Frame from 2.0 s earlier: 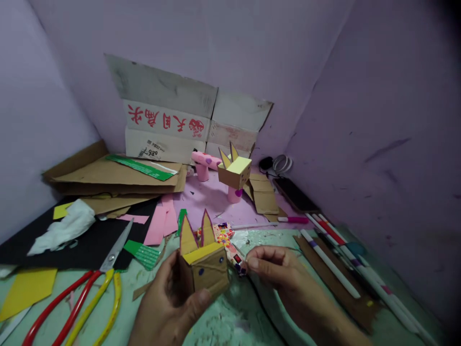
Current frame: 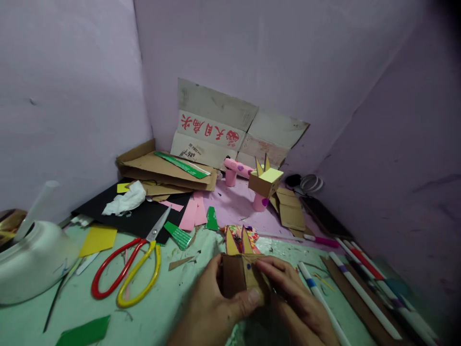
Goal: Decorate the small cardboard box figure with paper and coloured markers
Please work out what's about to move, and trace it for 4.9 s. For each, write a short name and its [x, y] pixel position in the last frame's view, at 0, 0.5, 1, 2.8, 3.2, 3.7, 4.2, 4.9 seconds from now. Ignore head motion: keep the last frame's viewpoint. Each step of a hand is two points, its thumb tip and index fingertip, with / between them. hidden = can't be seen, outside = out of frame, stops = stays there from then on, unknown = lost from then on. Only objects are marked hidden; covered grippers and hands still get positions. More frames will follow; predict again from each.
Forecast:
cardboard box figure with purple-edged ears: [243, 274] [243, 275] [241, 274] [268, 259] [264, 262] [248, 274] stops
thin cardboard strip: [181, 262] [181, 262] [181, 262] hidden [194, 238] [201, 238] stops
left hand: [262, 288]/[246, 256] [260, 290]/[245, 256] [260, 290]/[243, 257] [214, 253]/[214, 242] [177, 259]/[183, 267] [222, 271]/[241, 264] [223, 271]/[235, 270] [224, 268]/[226, 279]
right hand: [275, 291]/[257, 267] [269, 291]/[253, 267] [270, 298]/[250, 272] [273, 273]/[275, 253] [272, 275]/[272, 255] [260, 287]/[255, 260] [260, 289]/[255, 265] [262, 289]/[255, 264]

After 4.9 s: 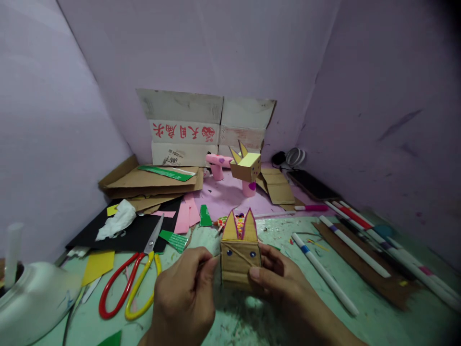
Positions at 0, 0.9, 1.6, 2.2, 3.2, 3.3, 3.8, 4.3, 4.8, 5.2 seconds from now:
left hand: [211, 260]/[214, 269] [215, 262]/[224, 272] [215, 263]/[225, 271] [217, 266]/[226, 272] [216, 264]/[226, 271] [215, 265]/[225, 275] [212, 249]/[202, 227] [250, 288]/[234, 246] [258, 291]/[233, 244] [262, 289]/[233, 245]
right hand: [250, 269]/[247, 248] [249, 272]/[247, 247] [249, 273]/[247, 247] [249, 273]/[247, 247] [249, 271]/[247, 247] [249, 273]/[247, 247] [251, 268]/[239, 243] [251, 265]/[259, 243] [249, 262]/[266, 252] [249, 263]/[266, 251]

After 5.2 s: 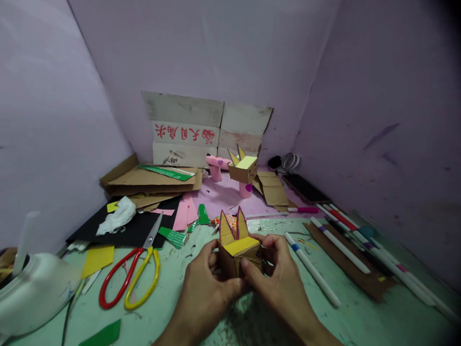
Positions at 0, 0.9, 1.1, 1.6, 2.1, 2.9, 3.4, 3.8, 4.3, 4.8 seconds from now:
left hand: [254, 279]/[229, 241] [251, 282]/[231, 240] [250, 283]/[232, 240] [250, 283]/[231, 240] [252, 285]/[234, 241] [247, 278]/[238, 241] [240, 272]/[238, 241] [248, 280]/[232, 238] [252, 283]/[234, 241] [253, 284]/[233, 242]

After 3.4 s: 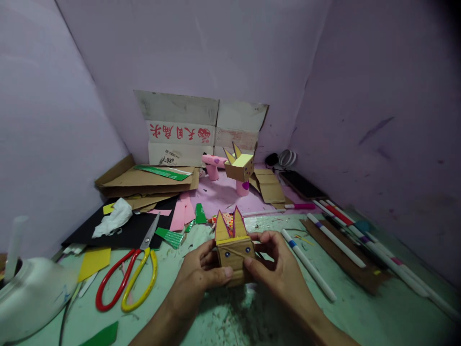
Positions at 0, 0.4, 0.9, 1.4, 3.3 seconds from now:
cardboard box figure with purple-edged ears: [236, 257] [239, 255] [240, 256] [240, 257] [190, 219]
left hand: [236, 271]/[234, 239] [244, 278]/[229, 237] [247, 281]/[231, 240] [249, 282]/[230, 240] [188, 232]/[181, 218]

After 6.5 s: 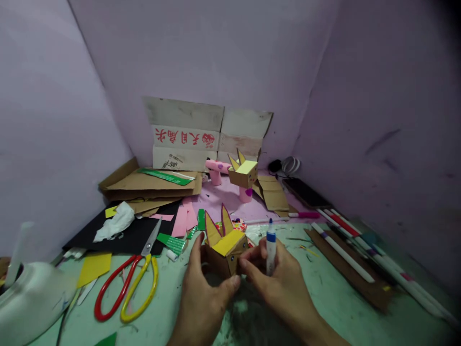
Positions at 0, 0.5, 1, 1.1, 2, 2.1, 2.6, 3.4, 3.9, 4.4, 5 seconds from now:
white marker with blue band: [271, 254] [269, 257] [269, 256] [268, 256] [268, 256] [268, 256] [269, 254] [285, 238] [282, 232] [292, 247] [288, 251]
left hand: [235, 271]/[203, 234] [231, 266]/[201, 234] [230, 263]/[198, 233] [230, 263]/[198, 233] [238, 267]/[202, 233] [238, 267]/[202, 233] [239, 270]/[203, 235] [216, 252]/[204, 234] [213, 251]/[204, 235] [216, 253]/[209, 238] [219, 256]/[209, 240]
right hand: [243, 257]/[254, 260] [242, 264]/[245, 263] [245, 264]/[246, 263] [245, 264]/[246, 264] [247, 264]/[248, 263] [247, 264]/[249, 263] [249, 265]/[252, 262] [260, 239]/[262, 236] [279, 232]/[269, 222] [279, 233]/[260, 236] [257, 240]/[260, 249]

